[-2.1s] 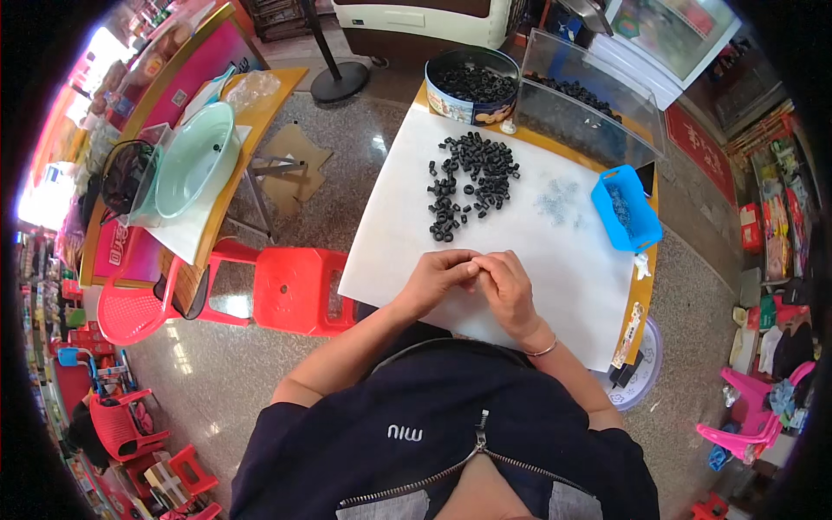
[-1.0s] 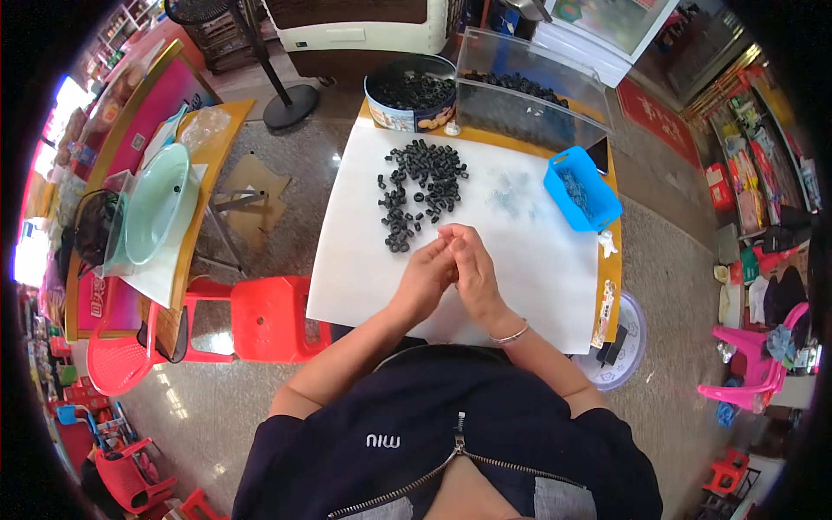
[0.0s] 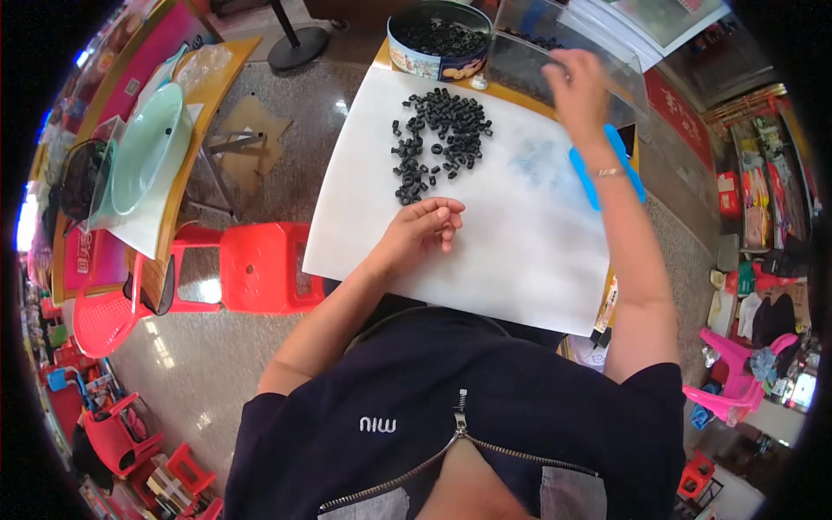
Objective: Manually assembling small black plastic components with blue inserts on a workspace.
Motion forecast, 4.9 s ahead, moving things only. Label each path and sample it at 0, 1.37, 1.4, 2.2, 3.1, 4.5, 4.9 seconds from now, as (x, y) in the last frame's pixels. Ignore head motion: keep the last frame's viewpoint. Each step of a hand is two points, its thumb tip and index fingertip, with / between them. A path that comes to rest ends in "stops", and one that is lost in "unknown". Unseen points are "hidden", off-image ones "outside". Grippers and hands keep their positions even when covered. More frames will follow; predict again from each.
black plastic cap: hidden (453, 211) (453, 211) (452, 195) hidden (446, 195) (446, 195)
tiny blue spring insert: hidden hidden hidden (525, 201) (501, 199) (524, 202) hidden
left hand: (447, 208)/(461, 209) (442, 211)/(449, 206) (441, 210)/(450, 207) (447, 199)/(448, 189) (491, 197)/(492, 196) (491, 205)/(494, 199) (484, 204)/(492, 194)
right hand: (549, 67)/(552, 58) (550, 201)/(554, 197) (564, 200)/(567, 195) (526, 206)/(527, 201) (509, 205)/(508, 199) (526, 206)/(527, 199) (537, 207)/(533, 197)

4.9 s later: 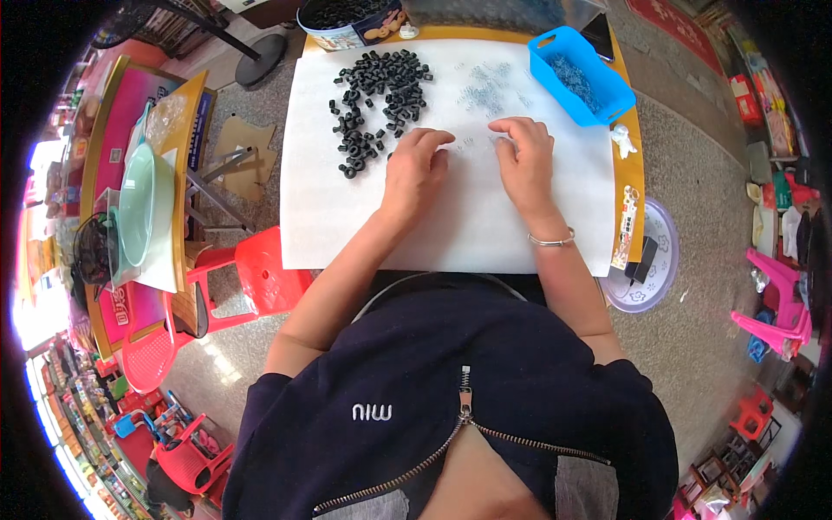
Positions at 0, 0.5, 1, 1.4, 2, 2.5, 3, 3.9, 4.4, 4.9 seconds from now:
black plastic cap: (390, 156) (390, 156) (399, 158) (399, 160) (402, 171) (405, 171) (398, 170) (395, 171) (386, 165) (393, 166)
small black plastic stem: hidden hidden hidden hidden hidden hidden hidden (409, 131) (409, 150) (397, 163)
left hand: (443, 153)/(449, 140) (362, 169)/(361, 163) (398, 162)/(396, 152) (390, 160)/(399, 150) (402, 171)/(413, 159) (406, 172)/(416, 161) (397, 170)/(407, 159) (395, 172)/(407, 159) (386, 165)/(398, 153) (391, 165)/(403, 154)
right hand: (504, 140)/(495, 130) (513, 133)/(505, 127) (510, 134)/(503, 128) (499, 136)/(498, 133) (414, 171)/(411, 166) (413, 172)/(415, 168) (407, 148)/(410, 149) (415, 137)/(410, 126) (412, 157)/(408, 145) (410, 162)/(397, 155)

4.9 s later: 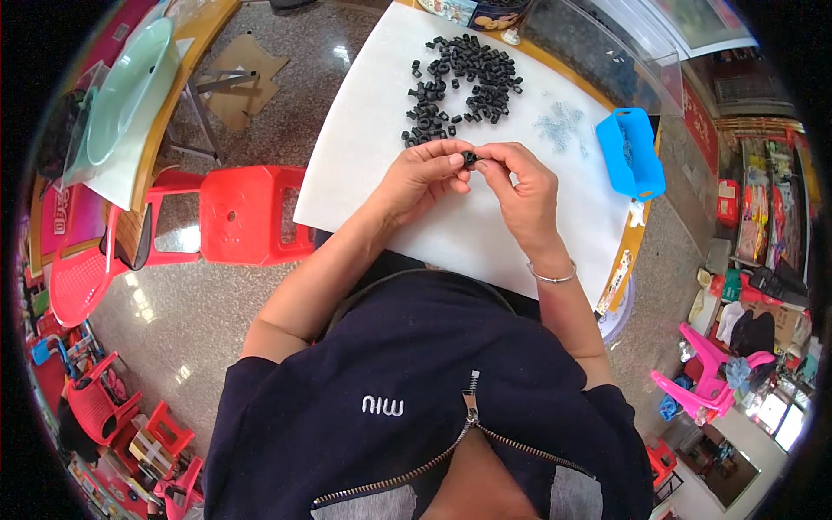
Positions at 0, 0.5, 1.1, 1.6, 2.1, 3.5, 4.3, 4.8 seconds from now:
black plastic cap: (468, 159) (469, 162) (473, 174) (474, 175) hidden hidden hidden hidden
black plastic cap: hidden hidden hidden hidden hidden hidden (462, 94) (461, 155)
left hand: (458, 155)/(470, 150) (460, 159)/(470, 153) (468, 169)/(480, 167) (470, 167)/(481, 169) (460, 159)/(469, 172) (459, 154)/(477, 157) (454, 147)/(474, 148) (452, 149)/(463, 145)
right hand: (487, 163)/(480, 152) (485, 165)/(482, 155) (485, 177)/(484, 168) (482, 187)/(485, 170) (465, 166)/(461, 151) (455, 89)/(447, 79) (469, 104)/(464, 91) (500, 163)/(500, 144)

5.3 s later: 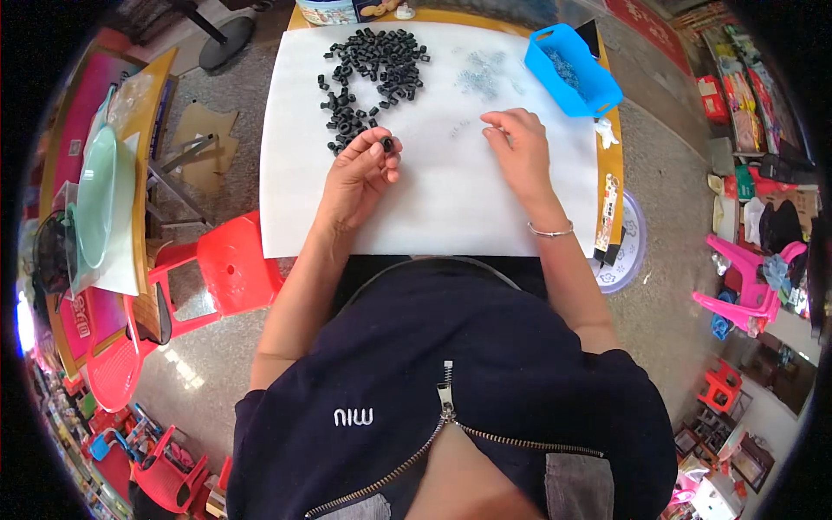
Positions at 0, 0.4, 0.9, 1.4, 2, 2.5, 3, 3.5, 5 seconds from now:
small black plastic stem: hidden hidden hidden (383, 100) (400, 120) (402, 131) (394, 137) (397, 139) hidden
tiny blue spring insert: hidden (455, 124) (403, 147) hidden hidden hidden hidden hidden hidden
left hand: (376, 144)/(386, 134) (385, 148)/(394, 135) (394, 149)/(404, 139) (389, 148)/(399, 138) (380, 141)/(391, 130) (380, 140)/(391, 128) (385, 142)/(395, 129) (386, 143)/(397, 135) (386, 139)/(405, 134)
right hand: (488, 132)/(485, 123) (457, 129)/(456, 122) (411, 150)/(406, 142) (389, 103)/(382, 96) (403, 123)/(403, 117) (410, 135)/(401, 123) (403, 139)/(395, 132) (402, 140)/(395, 134) (409, 140)/(403, 131)

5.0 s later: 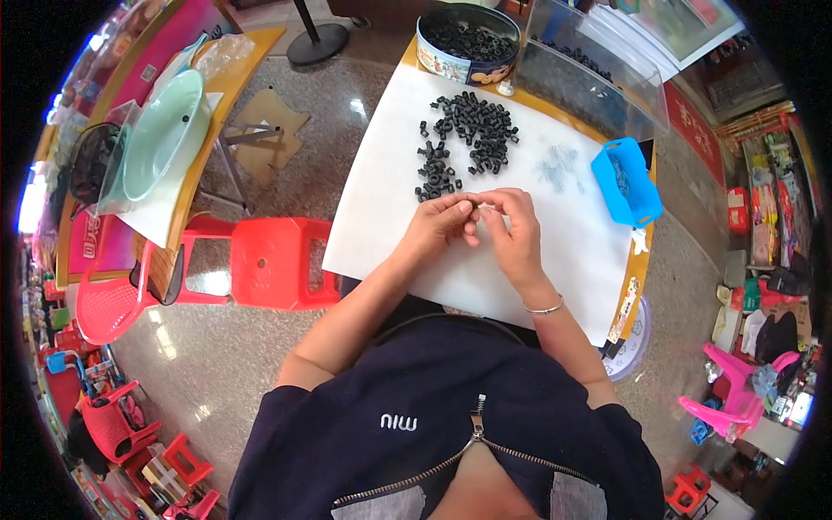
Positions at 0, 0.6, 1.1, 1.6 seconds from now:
black plastic cap: (474, 205) (473, 209) (473, 204) (489, 216)
small black plastic stem: hidden hidden (481, 207) (497, 219)
left hand: (467, 202)/(482, 202) (463, 199)/(479, 205) (463, 201)/(476, 196) (480, 217)/(485, 204)
right hand: (488, 210)/(486, 200) (469, 213)/(464, 197) (484, 214)/(483, 198) (508, 228)/(504, 213)

